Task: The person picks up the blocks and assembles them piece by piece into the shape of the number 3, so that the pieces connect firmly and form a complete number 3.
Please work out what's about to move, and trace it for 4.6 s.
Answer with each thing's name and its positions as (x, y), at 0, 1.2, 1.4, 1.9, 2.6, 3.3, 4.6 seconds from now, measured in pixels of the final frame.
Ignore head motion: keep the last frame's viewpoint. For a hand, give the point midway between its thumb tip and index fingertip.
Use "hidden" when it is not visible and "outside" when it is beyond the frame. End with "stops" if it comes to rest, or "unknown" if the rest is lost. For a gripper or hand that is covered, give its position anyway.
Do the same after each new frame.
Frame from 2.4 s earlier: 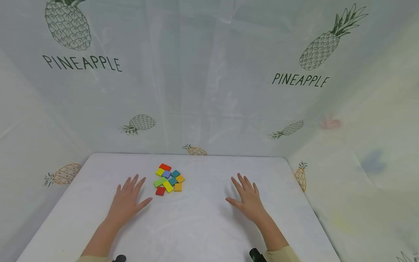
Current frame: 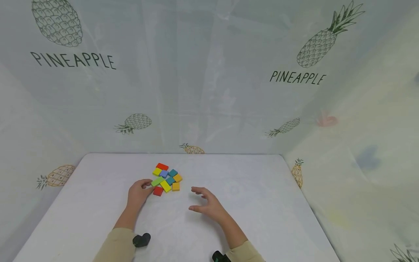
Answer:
light green rectangular block: (157, 181) (174, 183) (180, 186) (190, 194) (195, 201) stops
left hand: (151, 187) (168, 188) (174, 190) (186, 198) (189, 206) stops
right hand: (190, 200) (199, 195) (201, 195) (206, 198) (203, 204) stops

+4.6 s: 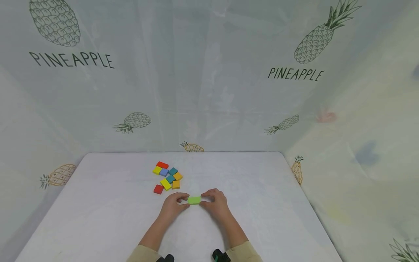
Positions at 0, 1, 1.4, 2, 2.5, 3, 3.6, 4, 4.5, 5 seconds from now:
orange square block: (176, 184) (176, 184) (176, 184) (175, 184) (176, 184) (183, 183) (199, 185) (205, 187) (206, 196) (207, 199)
left hand: (189, 203) (164, 195) (157, 196) (155, 197) (156, 197) (168, 197) (183, 196) (188, 196) (190, 202) (189, 204)
right hand: (201, 202) (182, 192) (178, 189) (177, 187) (177, 187) (185, 186) (202, 188) (208, 190) (209, 199) (209, 202)

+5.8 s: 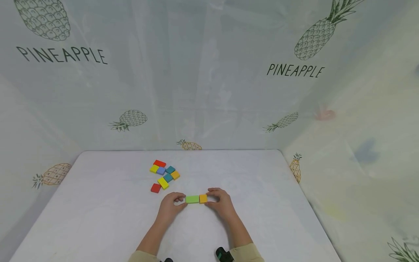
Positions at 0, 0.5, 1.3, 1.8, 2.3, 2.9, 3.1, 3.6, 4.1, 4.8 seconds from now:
left hand: (186, 204) (186, 204) (186, 203) (186, 203) (186, 203) (179, 193) (173, 190) (157, 189) (150, 192) (147, 195)

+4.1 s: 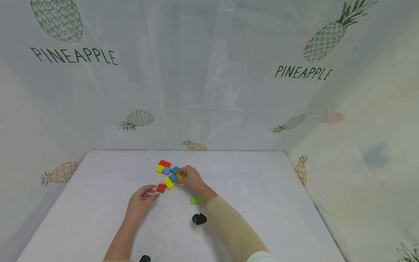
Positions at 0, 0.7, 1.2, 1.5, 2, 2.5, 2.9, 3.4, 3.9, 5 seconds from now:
teal square block: (173, 178) (173, 177) (174, 177) (180, 174) (191, 175) (203, 178) (210, 183) (213, 187) stops
left hand: (156, 192) (153, 195) (156, 193) (165, 192) (179, 193) (190, 194) (193, 198) (192, 202) stops
right hand: (174, 180) (172, 180) (172, 179) (178, 176) (190, 177) (202, 181) (210, 186) (213, 190) stops

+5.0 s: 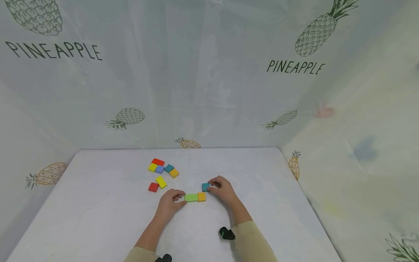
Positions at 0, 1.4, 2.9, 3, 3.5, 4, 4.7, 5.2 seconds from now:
left hand: (186, 201) (186, 201) (183, 196) (181, 195) (165, 191) (152, 192) (149, 193) (158, 193)
right hand: (208, 188) (207, 190) (195, 175) (191, 173) (175, 173) (167, 174) (167, 174) (171, 173)

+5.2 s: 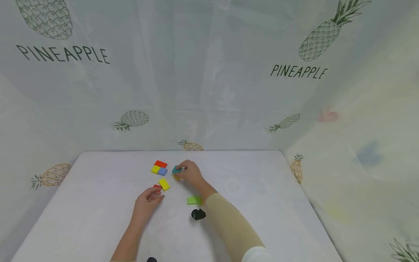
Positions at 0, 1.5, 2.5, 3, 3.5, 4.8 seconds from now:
teal square block: (177, 170) (209, 192) (212, 208) (212, 209) (211, 208) (210, 206)
left hand: (161, 195) (189, 201) stops
right hand: (174, 175) (209, 196) (212, 211) stops

